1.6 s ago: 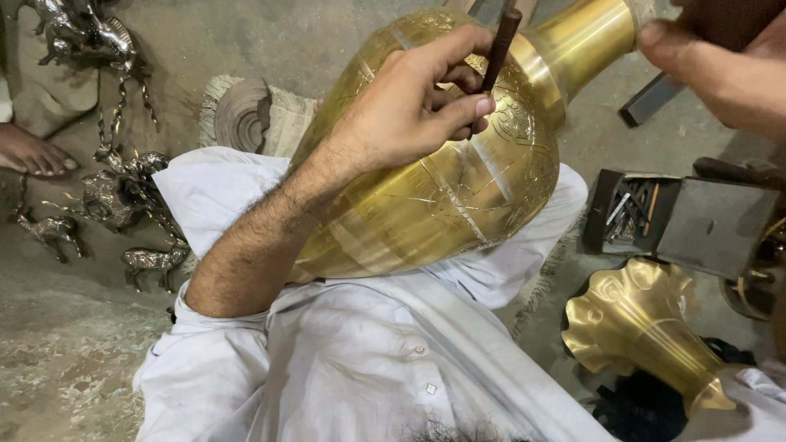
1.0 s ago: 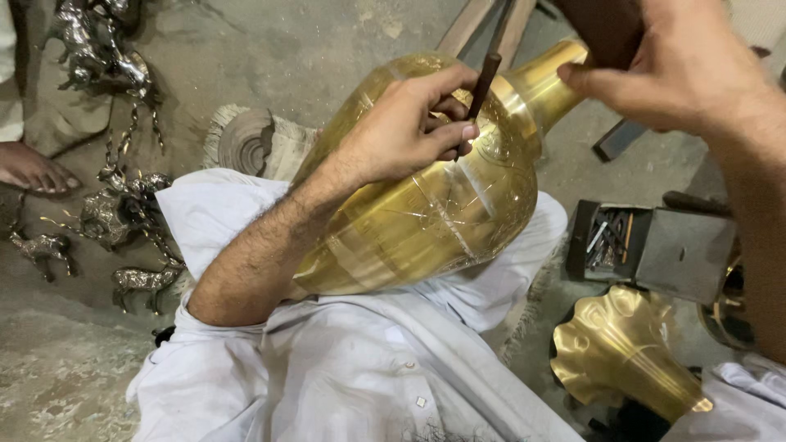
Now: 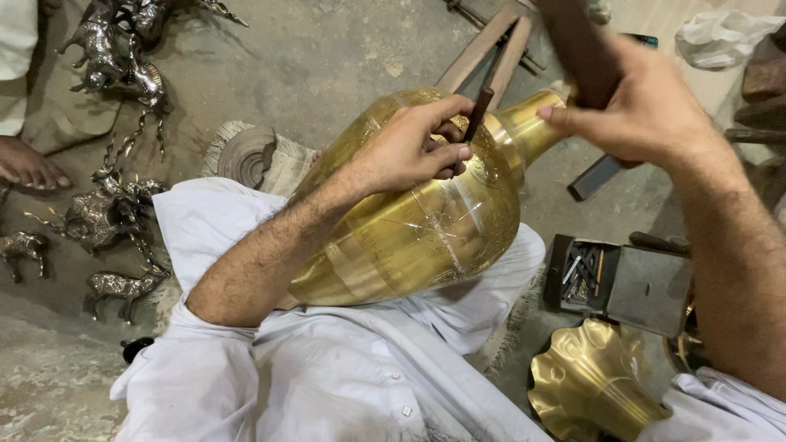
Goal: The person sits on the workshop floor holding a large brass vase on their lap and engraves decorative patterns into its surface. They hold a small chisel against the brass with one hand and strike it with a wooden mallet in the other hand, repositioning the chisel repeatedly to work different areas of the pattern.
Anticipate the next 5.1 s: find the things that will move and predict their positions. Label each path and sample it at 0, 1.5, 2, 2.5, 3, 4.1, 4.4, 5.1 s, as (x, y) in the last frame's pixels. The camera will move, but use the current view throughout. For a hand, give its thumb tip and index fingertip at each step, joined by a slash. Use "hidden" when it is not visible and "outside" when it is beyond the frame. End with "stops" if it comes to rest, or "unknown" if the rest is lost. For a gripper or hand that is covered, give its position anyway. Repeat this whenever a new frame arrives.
small dark metal chisel: (476, 118) (475, 123) (476, 124) (471, 133) (471, 135) (471, 147) (472, 145) (472, 153)
flat wooden mallet: (582, 52) (503, 81) (507, 80) (513, 78) (519, 79) (523, 94) (524, 88) (615, 53)
left hand: (467, 151)/(477, 118) (465, 155)/(475, 121) (466, 157)/(476, 129) (465, 162)/(475, 127) (464, 164)/(475, 128) (463, 174)/(474, 136) (462, 174)/(470, 143) (463, 181)/(472, 143)
right hand: (552, 119)/(581, 55) (554, 146)/(558, 97) (558, 148)/(567, 97) (572, 143)/(579, 105) (574, 142)/(585, 106) (577, 159)/(589, 105) (565, 156)/(576, 103) (570, 127)/(593, 87)

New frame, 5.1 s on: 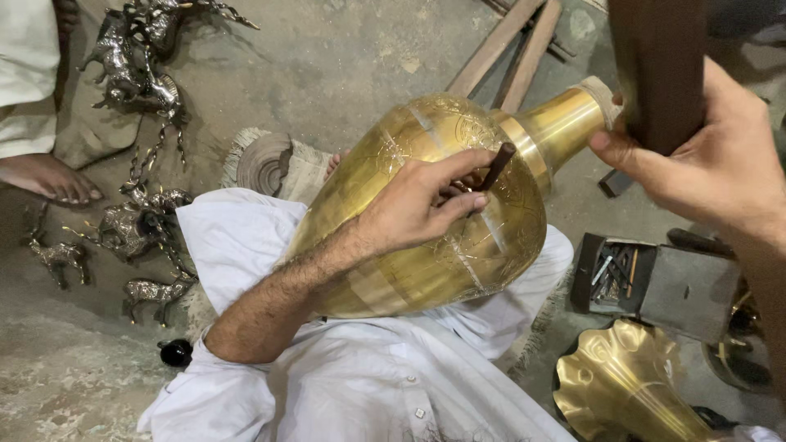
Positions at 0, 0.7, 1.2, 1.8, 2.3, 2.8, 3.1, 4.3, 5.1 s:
small dark metal chisel: (494, 172) (492, 168) (493, 167) (495, 174) (490, 181) (490, 183) (489, 185) (491, 193) (226, 151)
flat wooden mallet: (660, 64) (620, 81) (593, 64) (665, 73) (686, 78) (696, 98) (716, 104) (587, 166) (631, 307)
left hand: (484, 202)/(494, 160) (483, 199)/(492, 157) (482, 200)/(491, 160) (482, 205)/(494, 167) (481, 212)/(490, 170) (479, 215)/(488, 173) (479, 215)/(489, 176) (481, 224)/(491, 187) (243, 123)/(212, 115)
right hand: (605, 147)/(632, 101) (609, 143)/(647, 96) (614, 155)/(646, 112) (616, 175)/(636, 119) (605, 163)/(650, 136) (605, 152)/(646, 114) (609, 170)/(639, 144) (639, 227)/(663, 184) (584, 324)/(602, 311)

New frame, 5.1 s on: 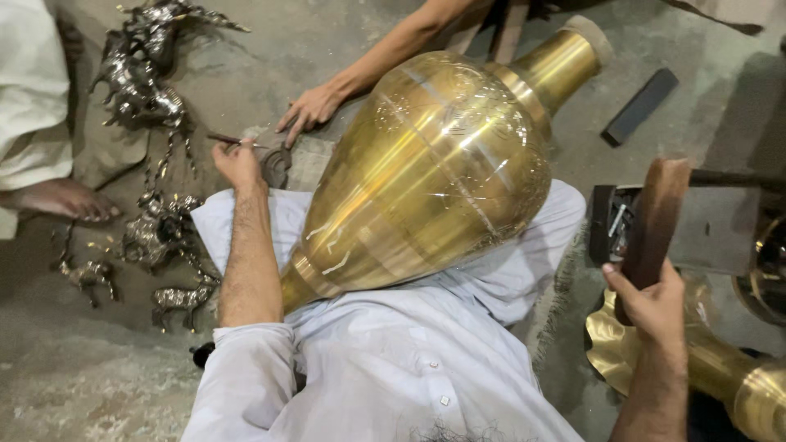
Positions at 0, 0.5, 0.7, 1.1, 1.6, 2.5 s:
small dark metal chisel: (233, 141) (245, 128) (259, 112) (235, 135) (248, 62) (309, 51)
flat wooden mallet: (651, 239) (581, 248) (568, 246) (570, 248) (578, 240) (569, 247)
left hand: (247, 111)/(216, 107) (258, 97)/(238, 92) (283, 100)/(264, 86) (233, 119)/(226, 125) (260, 41)/(275, 42) (321, 40)/(327, 36)
right hand: (606, 265)/(622, 250) (539, 254)/(552, 244) (527, 252)/(539, 243) (529, 259)/(542, 250) (533, 250)/(547, 241) (528, 251)/(540, 244)

